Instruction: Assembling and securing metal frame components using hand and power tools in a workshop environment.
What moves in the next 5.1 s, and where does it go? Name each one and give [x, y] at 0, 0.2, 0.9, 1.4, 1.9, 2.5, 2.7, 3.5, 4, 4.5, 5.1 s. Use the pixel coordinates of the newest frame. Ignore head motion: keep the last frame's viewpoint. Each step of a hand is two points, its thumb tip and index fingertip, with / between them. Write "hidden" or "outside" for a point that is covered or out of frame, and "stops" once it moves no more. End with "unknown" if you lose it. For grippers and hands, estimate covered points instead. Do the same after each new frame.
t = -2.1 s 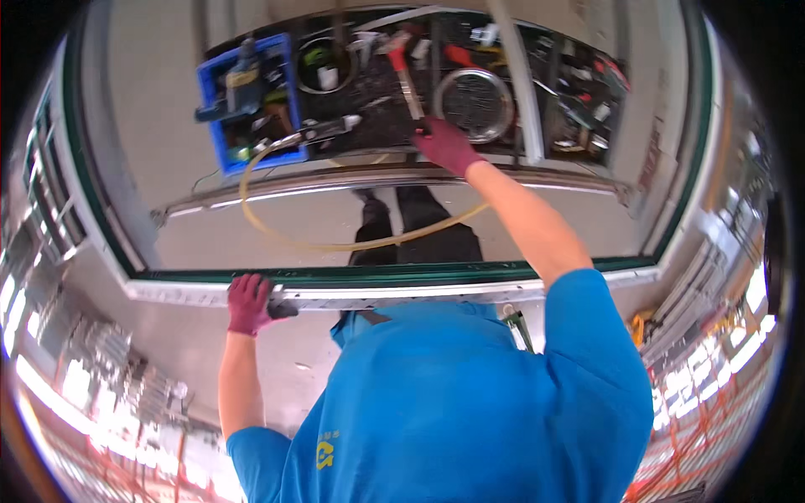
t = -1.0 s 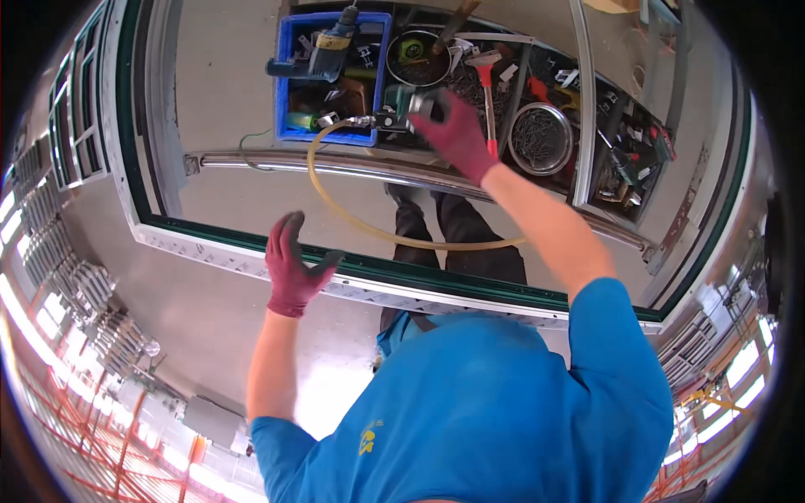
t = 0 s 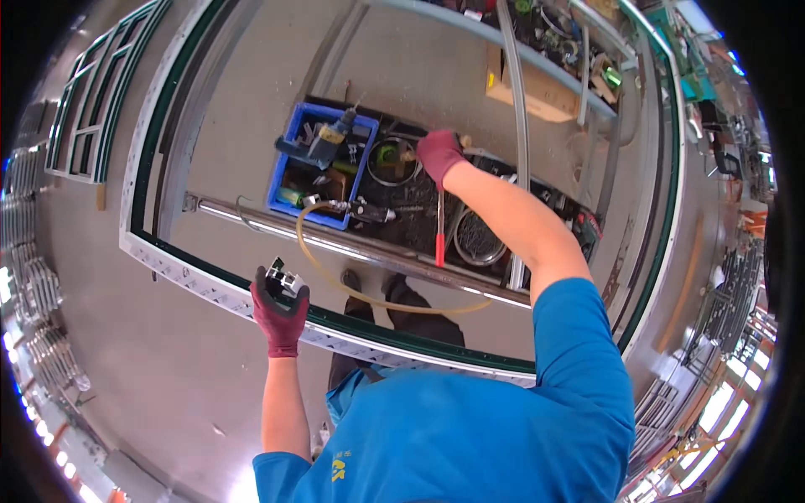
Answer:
small green and silver profile offcut: [283, 282] [284, 283] [268, 291] [216, 308] [234, 311] [294, 283] [308, 282] [314, 301] [318, 303] stops
wooden-handled hammer: [450, 146] [438, 166] [333, 261] [477, 276] [588, 287] [499, 317] [450, 328] [447, 319] [450, 315] [326, 277] [327, 280]
pneumatic screwdriver with yellow hose: [369, 213] [369, 213] [348, 213] [380, 226] [430, 220] [422, 226] stops
left hand: [304, 292]/[263, 267] [304, 291]/[262, 268] [281, 308]/[254, 270] [222, 323]/[203, 294] [243, 330]/[218, 293] [296, 302]/[289, 265] [310, 305]/[314, 268] [306, 309]/[318, 290] [310, 312]/[322, 291] [314, 313]/[324, 294] [310, 327]/[322, 293]
right hand: [415, 163]/[428, 150] [451, 182]/[462, 172] [345, 297]/[346, 284] [462, 304]/[470, 297] [567, 288]/[565, 290] [476, 341]/[486, 335] [438, 352]/[450, 347] [436, 349]/[448, 344] [437, 348]/[448, 348] [322, 297]/[330, 291] [317, 303]/[327, 290]

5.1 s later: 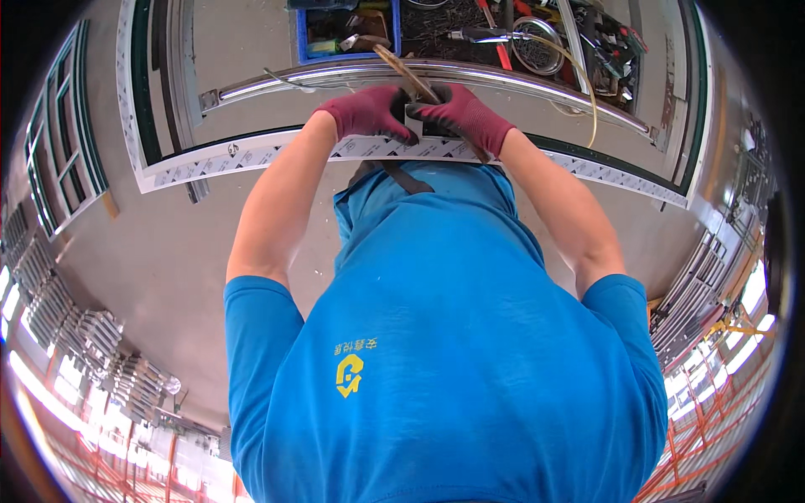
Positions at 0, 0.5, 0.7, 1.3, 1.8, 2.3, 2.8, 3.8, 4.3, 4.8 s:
small green and silver profile offcut: [414, 122] [412, 123] [411, 123] [410, 126] [409, 130] [408, 120] [374, 104] [408, 125] [410, 131] [406, 136]
wooden-handled hammer: [418, 83] [465, 51] [467, 45] [455, 70] [449, 103] [457, 84] [472, 77] [470, 85] [461, 82] [454, 95]
left hand: [412, 144]/[409, 108] [409, 146]/[412, 112] [406, 145]/[408, 114] [404, 148]/[406, 114] [403, 148]/[402, 116] [405, 138]/[404, 105] [377, 130]/[372, 84] [407, 144]/[401, 107] [410, 152]/[404, 115] [406, 158]/[401, 124]
right hand: [412, 113]/[414, 103] [488, 83]/[475, 77] [482, 67]/[472, 66] [475, 87]/[468, 92] [472, 115]/[470, 112] [470, 95]/[466, 102] [487, 90]/[491, 102] [483, 96]/[486, 100] [474, 96]/[477, 99] [462, 115]/[468, 112]

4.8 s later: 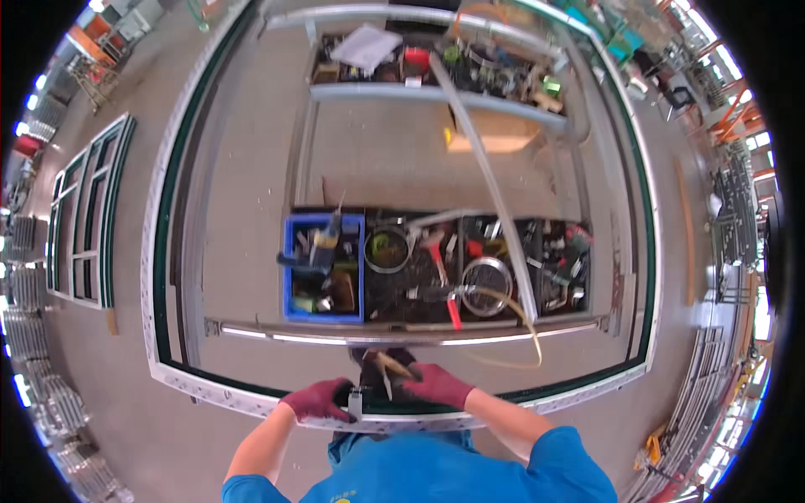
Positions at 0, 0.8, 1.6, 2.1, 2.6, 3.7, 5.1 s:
small green and silver profile offcut: [356, 402] [363, 378] [383, 304] [364, 298] [348, 236] [359, 80] [350, 73]
wooden-handled hammer: [396, 367] [371, 363] [409, 307] [417, 323] [447, 378] [462, 395] [465, 395]
left hand: [353, 422]/[354, 391] [360, 394]/[361, 364] [378, 304]/[379, 296] [359, 296]/[365, 291] [344, 233]/[349, 238] [355, 73]/[355, 87] [346, 69]/[342, 86]
right hand: [400, 388]/[409, 378] [360, 382]/[359, 367] [399, 303]/[397, 302] [408, 318]/[407, 314] [434, 387]/[442, 378] [441, 406]/[453, 398] [444, 407]/[455, 400]

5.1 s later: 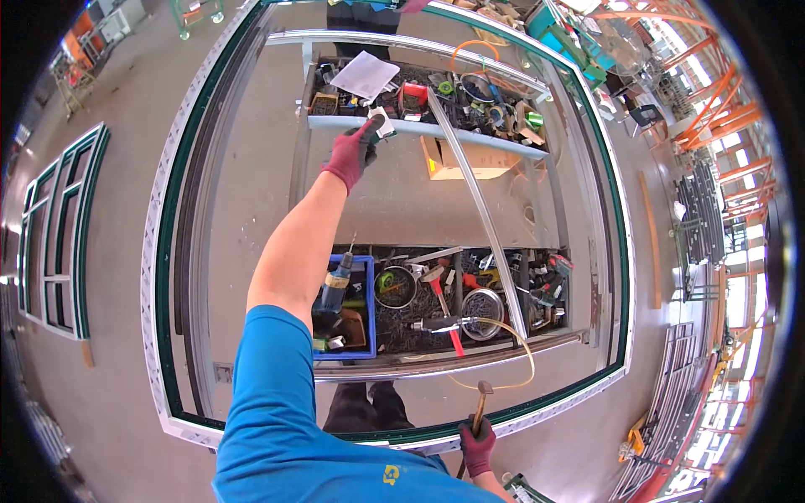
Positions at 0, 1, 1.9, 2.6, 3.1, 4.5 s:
small green and silver profile offcut: [381, 123] [379, 113] [383, 111] [375, 112] [382, 92] [422, 40]
small green and silver profile offcut: [404, 4] [404, 4] [404, 4] [404, 4] [404, 4] [414, 72]
left hand: [379, 119]/[371, 135] [376, 104]/[369, 123] [382, 104]/[374, 120] [373, 107]/[373, 117] [382, 82]/[376, 95] [421, 51]/[423, 63]

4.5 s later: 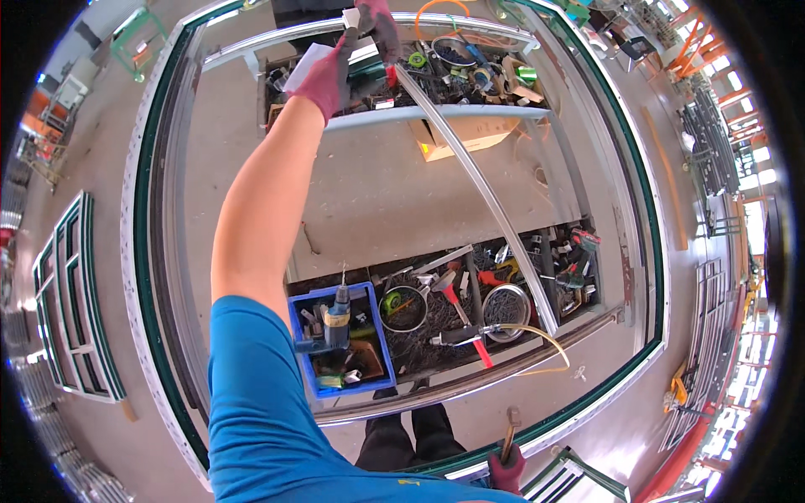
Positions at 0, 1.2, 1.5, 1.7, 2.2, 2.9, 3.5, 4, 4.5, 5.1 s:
small green and silver profile offcut: [365, 58] [444, 483] [429, 489] [425, 493] [424, 491] [422, 481] [419, 477] stops
wooden-handled hammer: [508, 441] [491, 440] [496, 437] [493, 438] [420, 441] [417, 441] [416, 440] [423, 432] [443, 426] [434, 432]
left hand: [353, 34]/[364, 47] [422, 465]/[414, 445] [413, 471]/[411, 449] [414, 471]/[414, 451] [416, 474]/[414, 453] [421, 484]/[413, 453] stops
right hand: [490, 456]/[501, 450] [488, 465]/[486, 450] [490, 459]/[490, 446] [488, 459]/[487, 446] [420, 462]/[415, 440] [417, 465]/[417, 446] [417, 464]/[418, 442] [427, 448]/[425, 440] [459, 431]/[452, 421] [450, 440]/[442, 427]

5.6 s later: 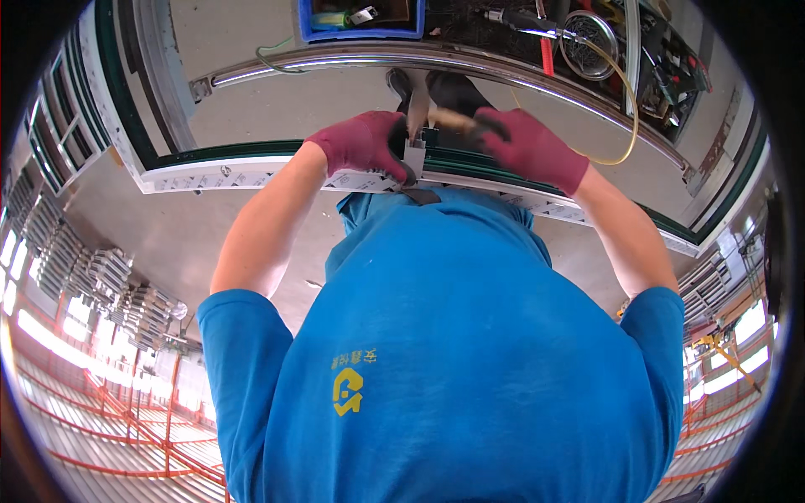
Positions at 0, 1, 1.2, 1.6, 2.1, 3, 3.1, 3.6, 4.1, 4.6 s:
small green and silver profile offcut: [415, 155] [415, 152] [415, 152] [415, 154] [415, 158] [413, 154] [413, 154] [411, 153] [405, 114] [493, 67]
wooden-handled hammer: [458, 122] [462, 100] [478, 57] [458, 109] [453, 118] [484, 64] [480, 66] [464, 110] [417, 86] [514, 46]
left hand: [405, 180]/[409, 134] [403, 180]/[404, 127] [405, 181]/[405, 126] [405, 184]/[406, 128] [406, 184]/[410, 135] [403, 182]/[403, 133] [403, 182]/[403, 131] [405, 185]/[407, 137] [410, 153]/[406, 113] [453, 114]/[427, 45]
right hand: [477, 136]/[476, 117] [484, 102]/[483, 98] [490, 84]/[486, 87] [479, 115]/[481, 111] [484, 110]/[482, 112] [499, 77]/[494, 85] [496, 79]/[491, 86] [481, 121]/[488, 114] [406, 130]/[432, 101] [501, 71]/[501, 55]

